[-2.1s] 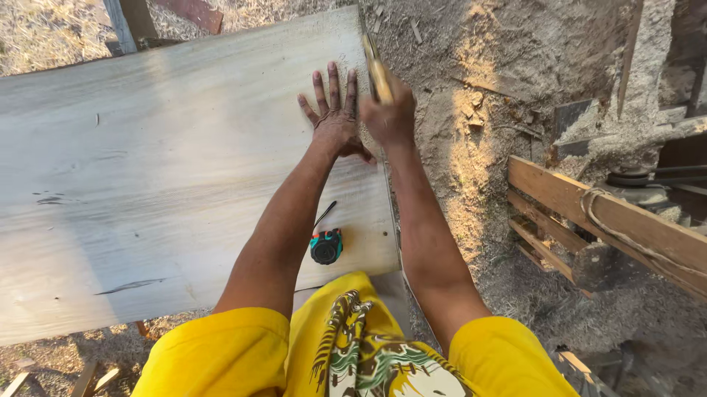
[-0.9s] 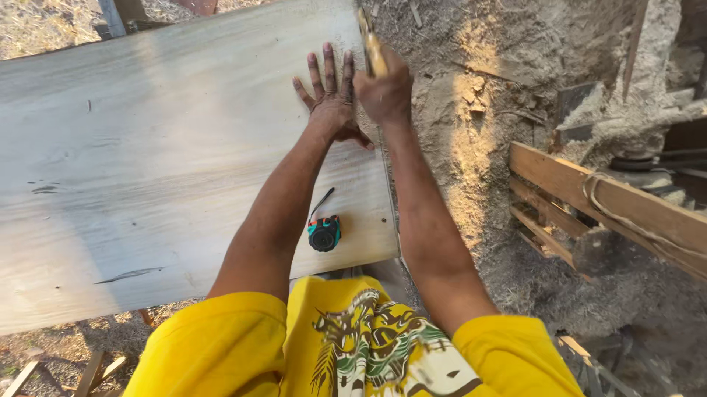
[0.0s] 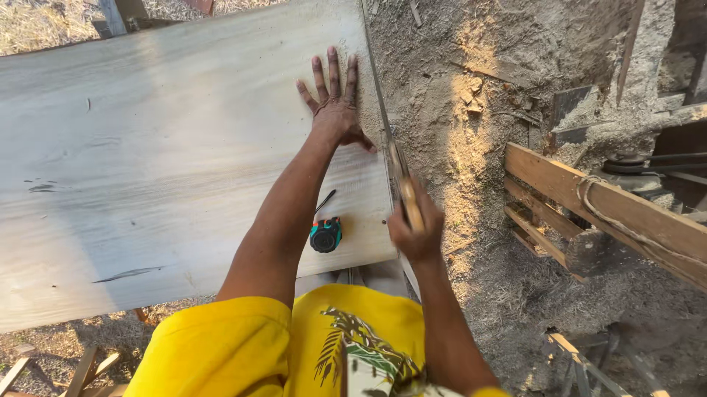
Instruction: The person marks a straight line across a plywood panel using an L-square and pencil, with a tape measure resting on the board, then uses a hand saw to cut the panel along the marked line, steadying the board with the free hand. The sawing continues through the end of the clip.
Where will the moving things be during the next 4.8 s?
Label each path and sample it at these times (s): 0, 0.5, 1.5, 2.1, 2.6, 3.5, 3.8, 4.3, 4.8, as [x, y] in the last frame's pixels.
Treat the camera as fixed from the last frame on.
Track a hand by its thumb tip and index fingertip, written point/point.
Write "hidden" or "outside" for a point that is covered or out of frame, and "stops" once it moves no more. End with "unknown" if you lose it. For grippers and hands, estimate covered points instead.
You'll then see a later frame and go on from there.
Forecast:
hand saw with wooden handle: [394, 152] [399, 171] [389, 123] [393, 148] [385, 101] [391, 127] [394, 143] [388, 106] [382, 80]
left hand: [374, 154]/[347, 57] [374, 155]/[350, 58] [374, 155]/[350, 59] [376, 157]/[351, 62] [373, 158]/[352, 63] [376, 161]/[351, 66] [378, 165]/[352, 70] [375, 165]/[353, 72] [380, 169]/[355, 76]
right hand: [400, 204]/[412, 167] [405, 227]/[416, 193] [391, 170]/[400, 133] [396, 199]/[406, 165] [386, 147]/[393, 109] [391, 169]/[402, 134] [395, 192]/[405, 160] [384, 137]/[395, 107] [379, 116]/[383, 88]

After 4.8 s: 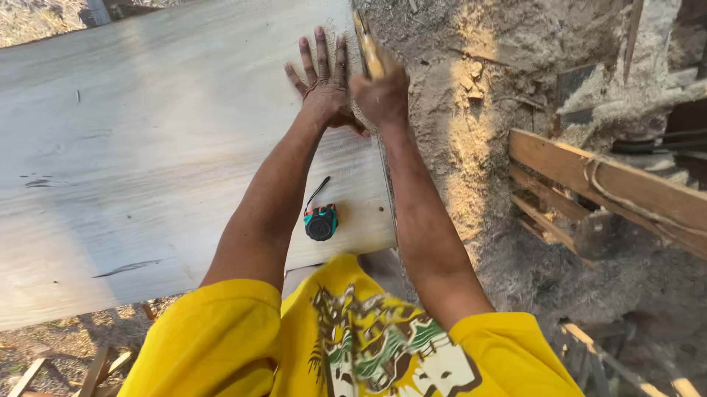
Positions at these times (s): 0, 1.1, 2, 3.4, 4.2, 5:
hand saw with wooden handle: [365, 39] [366, 45] [401, 178] [374, 60] [400, 179] [395, 150]
left hand: [369, 139]/[338, 39] [370, 141]/[339, 43] [371, 146]/[342, 48] [375, 151]/[346, 55] [379, 155]/[350, 60] [378, 156]/[349, 63]
right hand: [363, 79]/[367, 49] [372, 94]/[374, 63] [407, 232]/[418, 196] [374, 102]/[384, 67] [408, 237]/[417, 201] [399, 195]/[405, 162]

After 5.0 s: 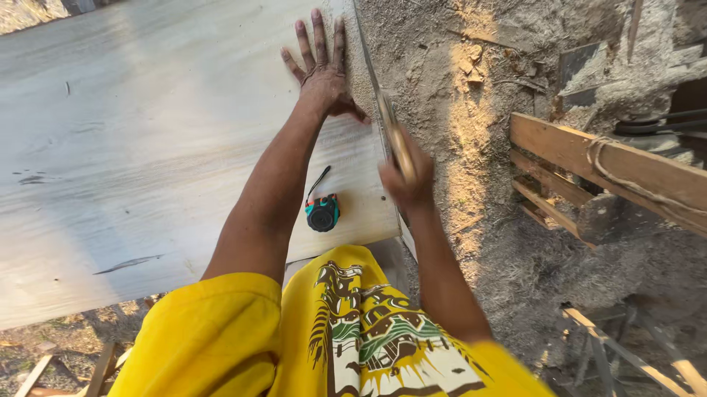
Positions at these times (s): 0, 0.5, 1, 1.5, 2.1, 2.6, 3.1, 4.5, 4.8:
hand saw with wooden handle: [384, 108] [396, 160] [401, 180] [396, 169] [397, 167] [386, 105] [372, 63] [406, 198] [377, 80]
left hand: [368, 121]/[334, 19] [369, 124]/[335, 19] [369, 127]/[337, 23] [369, 127]/[337, 26] [370, 128]/[337, 27] [370, 131]/[338, 28] [367, 123]/[337, 25] [371, 134]/[339, 35] [369, 130]/[340, 36]
right hand: [390, 158]/[395, 121] [405, 217]/[413, 180] [414, 240]/[422, 201] [404, 217]/[412, 179] [404, 226]/[417, 187] [389, 154]/[397, 118] [372, 105]/[376, 76] [416, 252]/[426, 218] [376, 125]/[385, 95]

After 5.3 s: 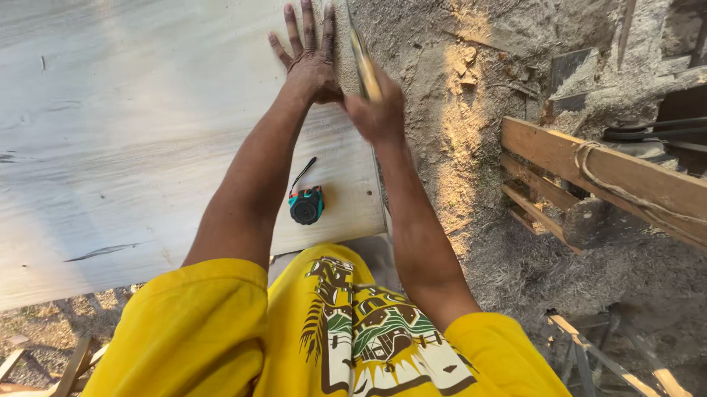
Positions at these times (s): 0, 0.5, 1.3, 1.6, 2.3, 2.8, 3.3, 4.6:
hand saw with wooden handle: [360, 53] [374, 116] [366, 72] [388, 171] [370, 88] [385, 167] [396, 207] [384, 147]
left hand: [352, 107]/[326, 5] [355, 117]/[326, 14] [357, 114]/[331, 15] [358, 120]/[330, 15] [359, 123]/[330, 21] [360, 125]/[332, 26] [361, 128]/[333, 30] [362, 131]/[336, 36]
right hand: [360, 104]/[368, 69] [377, 164]/[384, 122] [362, 107]/[369, 83] [395, 225]/[405, 190] [369, 128]/[379, 94] [393, 210]/[400, 179] [405, 263]/[414, 228] [384, 192]/[394, 158]

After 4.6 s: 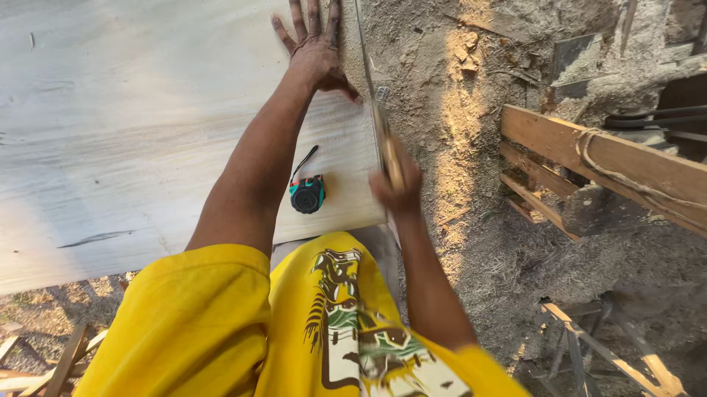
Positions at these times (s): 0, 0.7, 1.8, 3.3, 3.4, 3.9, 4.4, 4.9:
hand saw with wooden handle: [380, 116] [366, 50] [370, 62] [383, 126] [387, 147] [387, 166] [372, 93] [371, 84]
left hand: [357, 102]/outside [353, 101]/[332, 2] [369, 157]/[349, 63] [367, 172]/[351, 74] [367, 172]/[351, 74] [365, 169]/[349, 70] [364, 162]/[348, 68] [364, 168]/[348, 72]
right hand: [380, 164]/[391, 127] [364, 95]/[373, 67] [361, 79]/[381, 49] [382, 175]/[397, 145] [386, 195]/[403, 164] [387, 209]/[402, 178] [370, 133]/[382, 100] [371, 123]/[379, 92]

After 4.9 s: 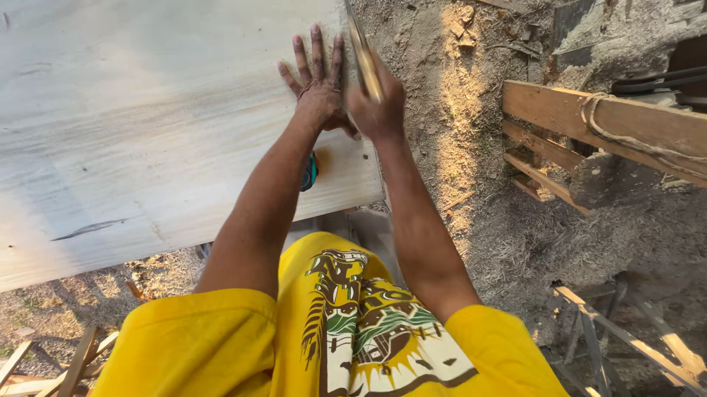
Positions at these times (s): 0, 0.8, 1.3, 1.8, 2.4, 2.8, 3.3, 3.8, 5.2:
hand saw with wooden handle: [359, 44] [374, 110] [363, 60] [358, 39] [361, 47] [379, 127] [391, 179] [393, 182] [364, 62]
right hand: [361, 87]/[368, 54] [379, 156]/[387, 122] [363, 98]/[371, 60] [359, 81]/[367, 45] [362, 89]/[369, 52] [383, 170]/[394, 137] [396, 226]/[406, 192] [401, 232]/[409, 200] [366, 104]/[370, 70]

